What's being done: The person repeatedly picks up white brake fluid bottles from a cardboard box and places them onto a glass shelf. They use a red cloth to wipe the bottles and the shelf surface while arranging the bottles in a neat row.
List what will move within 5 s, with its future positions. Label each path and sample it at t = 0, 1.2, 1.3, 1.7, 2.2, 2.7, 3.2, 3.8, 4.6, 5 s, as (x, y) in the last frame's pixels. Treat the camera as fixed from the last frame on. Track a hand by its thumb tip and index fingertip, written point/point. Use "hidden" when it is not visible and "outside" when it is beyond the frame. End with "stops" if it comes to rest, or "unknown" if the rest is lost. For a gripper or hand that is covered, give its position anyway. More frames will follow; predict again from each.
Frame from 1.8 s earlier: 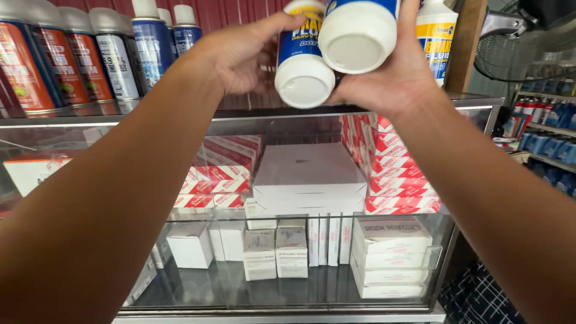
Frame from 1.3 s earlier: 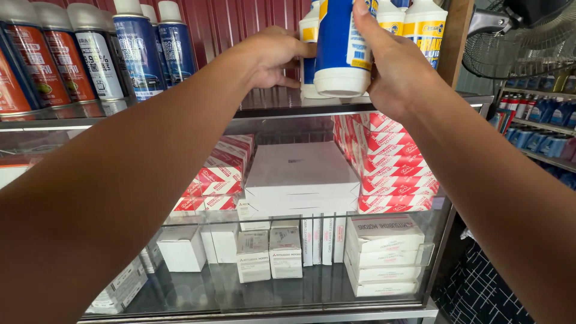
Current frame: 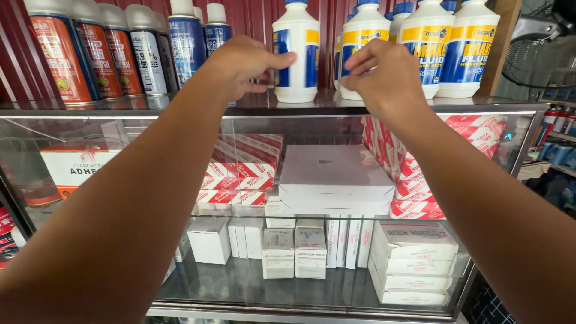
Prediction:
white brake fluid bottle with blue cap: (296, 56) (316, 54) (317, 53) (322, 52) (331, 59) stops
white brake fluid bottle with blue cap: (364, 50) (377, 48) (376, 48) (374, 48) (385, 52) stops
left hand: (295, 58)/(279, 57) (315, 68)/(313, 64) (316, 69)/(314, 65) (320, 69)/(318, 65) (313, 79)/(309, 71) (231, 151)/(229, 145) outside unknown
right hand: (344, 81)/(350, 70) (359, 81)/(370, 102) (359, 82)/(369, 102) (359, 83)/(369, 103) (347, 70)/(357, 86) (244, 151)/(246, 135) outside outside unknown

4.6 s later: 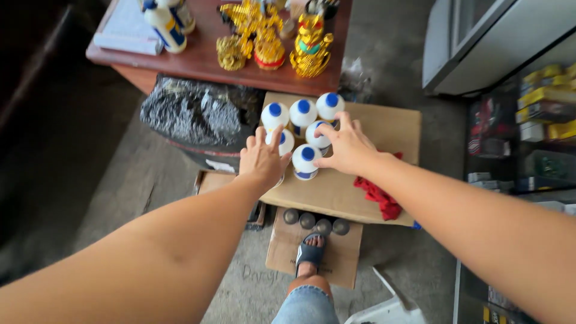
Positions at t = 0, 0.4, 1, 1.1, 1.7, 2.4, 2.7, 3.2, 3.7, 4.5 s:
white brake fluid bottle with blue cap: (275, 176) (275, 176) (274, 173) (275, 175) (325, 166) outside hidden hidden hidden hidden
white brake fluid bottle with blue cap: (282, 142) (282, 142) (286, 144) (287, 145) (351, 126) outside hidden hidden hidden hidden
white brake fluid bottle with blue cap: (306, 161) (304, 162) (305, 163) (307, 164) (378, 173) outside hidden hidden hidden hidden
white brake fluid bottle with blue cap: (319, 136) (313, 135) (323, 138) (326, 139) (420, 152) outside hidden hidden hidden hidden
left hand: (289, 157)/(279, 127) (288, 148)/(277, 126) (288, 144)/(281, 130) (289, 144)/(281, 130) (361, 123)/(352, 103) outside unknown
right hand: (316, 166)/(317, 136) (299, 168)/(305, 144) (304, 155)/(316, 147) (307, 156)/(320, 148) (393, 165)/(414, 160) unknown

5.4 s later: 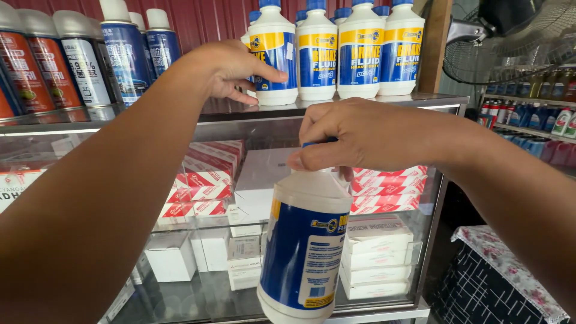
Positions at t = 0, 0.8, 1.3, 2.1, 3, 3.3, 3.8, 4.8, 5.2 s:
white brake fluid bottle with blue cap: (305, 243) (261, 242) (283, 245) (301, 246) (293, 247) (285, 238) (254, 182) (232, 62) (233, 58)
white brake fluid bottle with blue cap: hidden (227, 196) (254, 189) (266, 194) (261, 195) (247, 191) (199, 155) (190, 61) (202, 60)
left hand: (291, 79)/(280, 69) (207, 81)/(213, 68) (253, 74)/(260, 61) (254, 81)/(264, 76) (266, 82)/(265, 76) (227, 144)/(250, 123) (206, 206)/(216, 152) (215, 91)/(182, 84) (208, 90)/(207, 85)
right hand: (294, 164)/(314, 175) (237, 165)/(255, 164) (265, 166)/(274, 164) (277, 166)/(297, 169) (270, 173)/(286, 171) (265, 164)/(276, 159) (246, 96)/(247, 99) (213, 6)/(230, 6) (216, 75)/(261, 30)

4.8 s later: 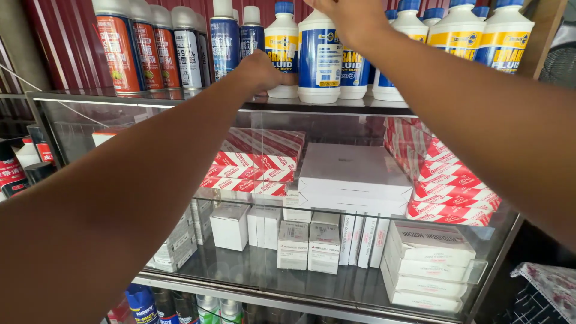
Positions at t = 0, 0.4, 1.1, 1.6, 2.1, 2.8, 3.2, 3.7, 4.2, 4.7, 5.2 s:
left hand: (300, 82)/(270, 74) (291, 81)/(289, 76) (307, 72)/(307, 71) (296, 81)/(298, 85) (285, 81)/(288, 81) (306, 82)/(314, 71) (311, 85)/(309, 78) (321, 84)/(312, 79) (324, 84)/(311, 80) (326, 84)/(313, 78) (299, 85)/(292, 83)
right hand: (314, 5)/(327, 4) (305, 67)/(353, 26) (324, 69)/(337, 79) (323, 81)/(342, 80) (324, 80)/(342, 79) (330, 80)/(333, 79) (329, 84)/(331, 79) (326, 87)/(329, 75) (327, 86)/(333, 75) (331, 87)/(339, 77) (311, 85)/(317, 83)

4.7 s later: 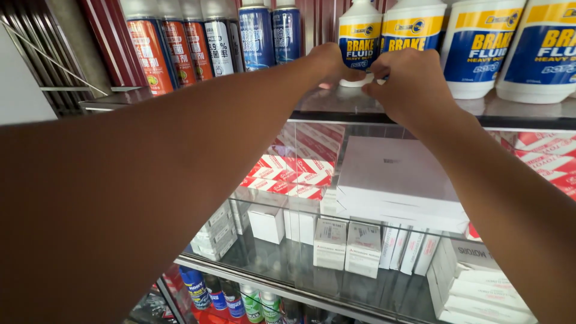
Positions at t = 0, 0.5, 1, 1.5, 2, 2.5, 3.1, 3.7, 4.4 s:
left hand: (361, 81)/(346, 74) (323, 94)/(315, 90) outside/(114, 320) outside outside outside outside outside outside
right hand: (364, 90)/(375, 77) (336, 96)/(343, 94) (200, 291)/(197, 270) outside outside outside outside outside outside

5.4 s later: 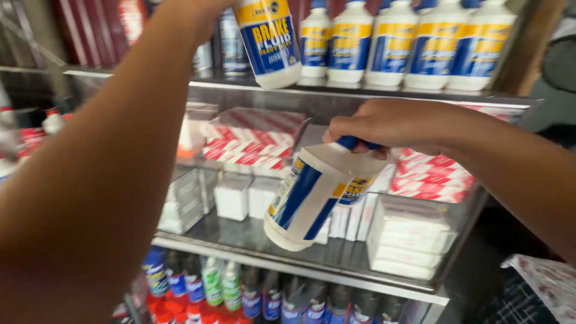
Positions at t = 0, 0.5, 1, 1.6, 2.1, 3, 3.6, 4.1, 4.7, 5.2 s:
white brake fluid bottle with blue cap: (268, 38) (304, 45) stops
white brake fluid bottle with blue cap: (306, 195) (329, 167) (322, 176) (317, 176) (308, 132) (253, 36) (267, 44) (279, 45) (280, 43) hidden
white brake fluid bottle with blue cap: (362, 175) (380, 157) (373, 164) (371, 165) (367, 138) (325, 43) (309, 43) (304, 41) (302, 41) (281, 41)
left hand: outside/(257, 2) (314, 2)/(300, 7) (310, 70)/(284, 67) (323, 54)/(301, 52) (335, 138)/(315, 90) (263, 33)/(233, 21) (276, 66)/(253, 56) (285, 67)/(270, 56) (290, 64)/(288, 59) (260, 51)/(268, 51)
right hand: (323, 134)/(336, 155) (344, 102)/(351, 129) (338, 112)/(348, 138) (338, 114)/(349, 138) (347, 70)/(358, 97) (317, 7)/outside (298, 66)/(339, 34) (301, 59)/(321, 48) (298, 59)/(310, 51) (279, 58)/(304, 46)

